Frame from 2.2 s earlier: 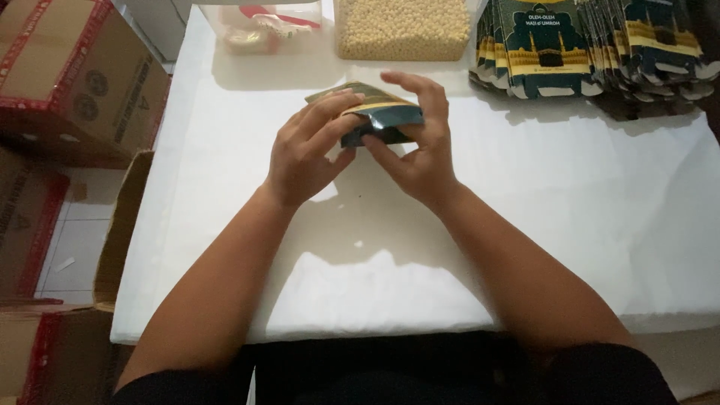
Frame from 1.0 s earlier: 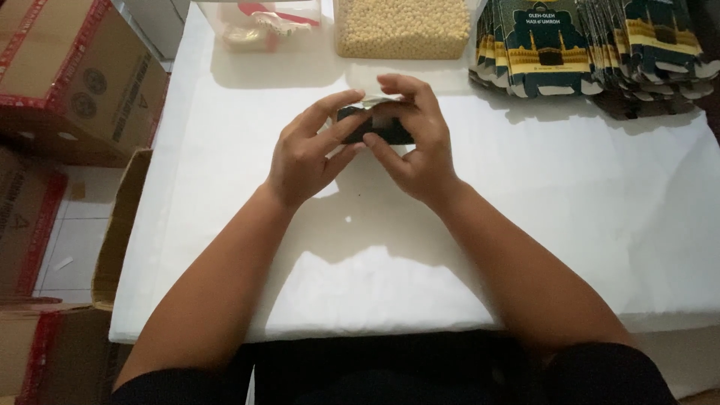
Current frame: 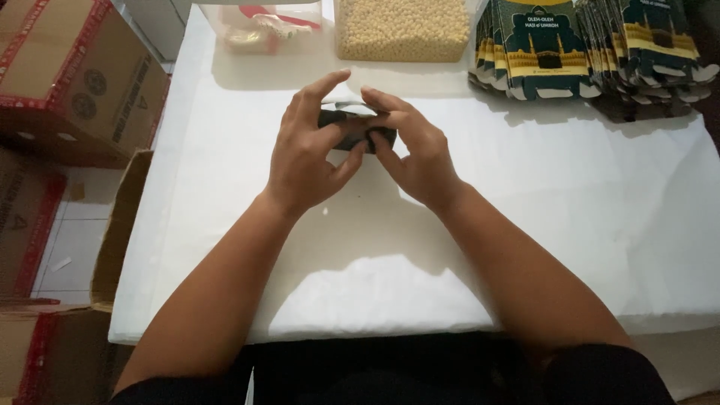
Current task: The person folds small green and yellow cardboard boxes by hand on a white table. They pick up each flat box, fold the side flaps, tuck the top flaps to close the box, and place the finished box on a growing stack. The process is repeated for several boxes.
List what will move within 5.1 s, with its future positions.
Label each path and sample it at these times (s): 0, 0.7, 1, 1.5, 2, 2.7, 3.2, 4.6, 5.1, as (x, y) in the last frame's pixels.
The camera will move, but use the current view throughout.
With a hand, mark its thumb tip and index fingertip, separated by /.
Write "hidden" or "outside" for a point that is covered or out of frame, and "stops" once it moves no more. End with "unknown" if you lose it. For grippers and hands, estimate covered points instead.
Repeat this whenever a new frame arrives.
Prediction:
green and yellow cardboard box: (357, 126) (341, 110) (358, 92) (355, 95) (356, 118) (378, 133) (373, 130) (365, 123) (365, 132)
left hand: (360, 139)/(366, 126) (353, 126)/(348, 125) (341, 118)/(328, 91) (325, 109)/(308, 73) (367, 169)/(340, 110) (386, 184)/(363, 141) (381, 177)/(353, 133) (363, 149)/(341, 101) (359, 167)/(349, 116)
right hand: (375, 132)/(370, 121) (369, 132)/(370, 111) (393, 107)/(394, 82) (383, 117)/(423, 70) (378, 170)/(370, 124) (379, 141)/(398, 115) (388, 129)/(398, 110) (377, 144)/(399, 85) (365, 154)/(384, 111)

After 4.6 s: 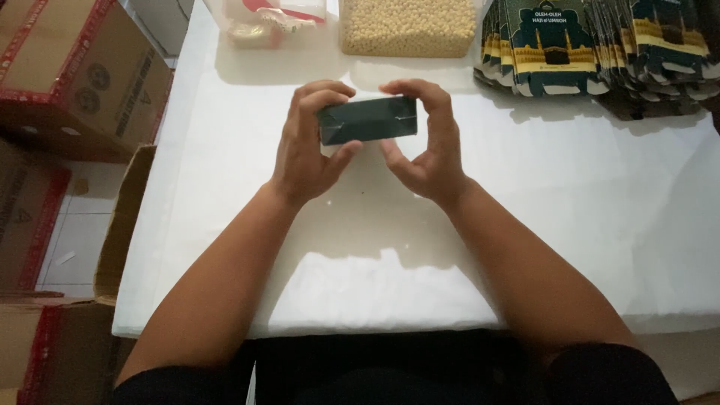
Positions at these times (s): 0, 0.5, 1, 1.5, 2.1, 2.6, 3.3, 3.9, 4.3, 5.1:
green and yellow cardboard box: (368, 118) (368, 126) (362, 88) (383, 79) (343, 103) (353, 112) (354, 111) (356, 115) (356, 115) (367, 121)
left hand: (365, 145)/(344, 96) (362, 162)/(352, 111) (336, 108)/(306, 71) (333, 105)/(304, 60) (367, 140)/(308, 67) (373, 143)/(328, 75) (355, 145)/(332, 74) (321, 105)/(327, 90) (323, 110)/(320, 84) (358, 127)/(339, 112)
right hand: (380, 139)/(403, 78) (368, 149)/(387, 105) (388, 110)/(438, 60) (412, 89)/(439, 61) (395, 113)/(387, 76) (420, 98)/(413, 93) (389, 120)/(394, 111) (384, 117)/(392, 97) (385, 118)/(392, 97) (389, 117)/(400, 115)

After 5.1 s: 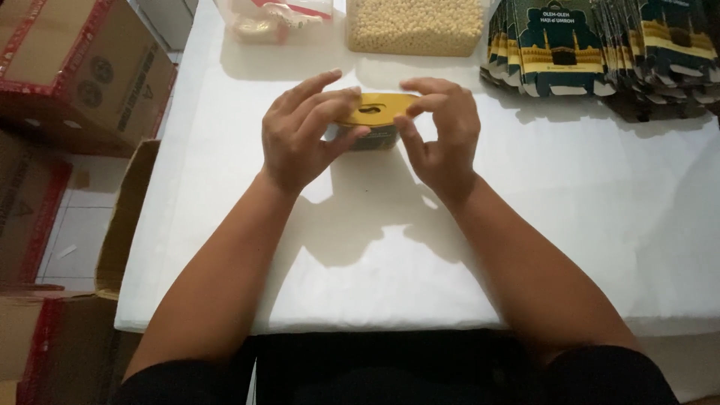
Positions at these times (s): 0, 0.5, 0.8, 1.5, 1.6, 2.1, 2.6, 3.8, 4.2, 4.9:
green and yellow cardboard box: (375, 118) (373, 118) (369, 119) (325, 116) (256, 107) (144, 257) hidden hidden hidden hidden
green and yellow cardboard box: (560, 44) (560, 44) (560, 44) (560, 44) (560, 44) (560, 44) (560, 44) hidden (335, 140) (360, 108)
left hand: (367, 124)/(348, 108) (366, 123)/(364, 110) (365, 130)/(368, 110) (299, 159)/(283, 125) (235, 153)/(206, 124) (63, 206)/(53, 205) (352, 156)/(348, 130) (367, 143)/(370, 131) (304, 110)/(327, 120) (350, 134)/(340, 113)
right hand: (399, 114)/(409, 112) (369, 130)/(370, 95) (391, 121)/(401, 99) (376, 146)/(382, 97) (373, 150)/(372, 109) (382, 157)/(372, 136) (409, 124)/(420, 111) (544, 7)/outside (364, 130)/(364, 131) (420, 121)/(387, 112)

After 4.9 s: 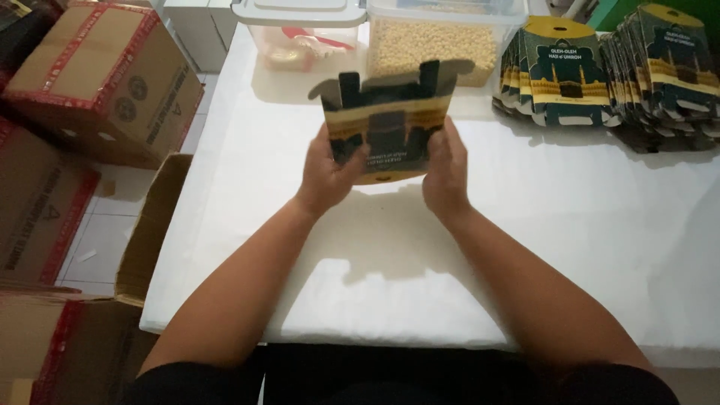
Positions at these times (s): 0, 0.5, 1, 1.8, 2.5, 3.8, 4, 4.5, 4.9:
green and yellow cardboard box: (386, 121) (382, 128) (396, 131) (395, 140) (383, 135) (394, 127) (394, 128) (397, 119) (415, 120)
left hand: (372, 147)/(364, 127) (400, 201)/(352, 93) (398, 181)/(368, 107) (377, 163)/(366, 140) (375, 154)/(373, 107) (396, 173)/(388, 160) (395, 179)/(382, 158) (368, 149)/(348, 102) (394, 171)/(394, 137)
right hand: (439, 135)/(408, 127) (411, 201)/(393, 122) (407, 152)/(407, 130) (414, 154)/(425, 135) (410, 167)/(429, 146) (385, 177)/(397, 154) (387, 188)/(404, 156) (424, 138)/(437, 116) (422, 138)/(414, 130)

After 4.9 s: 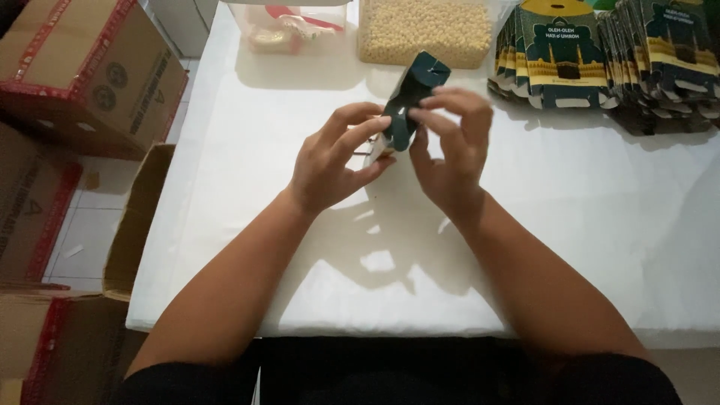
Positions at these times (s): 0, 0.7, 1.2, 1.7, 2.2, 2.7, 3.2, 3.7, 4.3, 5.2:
green and yellow cardboard box: (409, 104) (381, 102) (382, 96) (381, 112) (399, 122) (401, 125) (399, 124) (378, 121) (375, 124) (381, 99)
left hand: (388, 158)/(387, 123) (381, 152)/(372, 137) (380, 149)/(372, 137) (362, 125)/(345, 106) (375, 132)/(379, 122) (383, 147)/(389, 118) (381, 140)/(380, 112) (373, 139)/(381, 117) (383, 145)/(382, 133) (359, 119)/(347, 104)
right hand: (417, 123)/(408, 114) (390, 145)/(391, 142) (382, 155)/(376, 142) (421, 157)/(430, 121) (385, 136)/(392, 130) (393, 129)/(401, 143) (414, 136)/(405, 118) (397, 130)/(396, 112) (392, 131)/(391, 123) (409, 115)/(420, 98)

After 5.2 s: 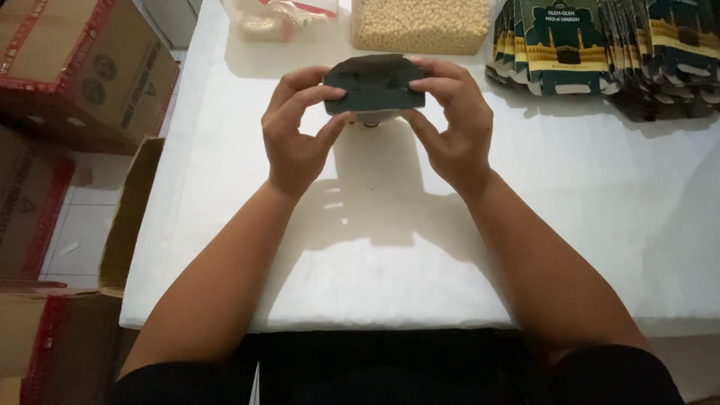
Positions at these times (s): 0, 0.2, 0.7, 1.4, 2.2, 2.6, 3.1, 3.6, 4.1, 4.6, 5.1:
green and yellow cardboard box: (375, 88) (372, 89) (364, 109) (388, 133) (383, 124) (380, 122) (384, 123) (381, 119) (373, 116) (375, 131) (377, 105)
left hand: (351, 108)/(339, 93) (348, 107)/(337, 92) (336, 123)/(317, 77) (398, 175)/(381, 150) (394, 168)/(364, 129) (393, 168)/(361, 127) (397, 170)/(369, 125) (398, 166)/(369, 119) (364, 143)/(332, 78) (379, 161)/(358, 113) (367, 116)/(343, 82)
right hand: (404, 104)/(415, 86) (399, 106)/(414, 89) (374, 176)/(389, 113) (415, 122)/(409, 97) (395, 130)/(396, 78) (394, 132)/(394, 78) (394, 127)/(397, 75) (383, 150)/(401, 66) (392, 133)/(407, 86) (374, 152)/(394, 108) (393, 116)/(432, 70)

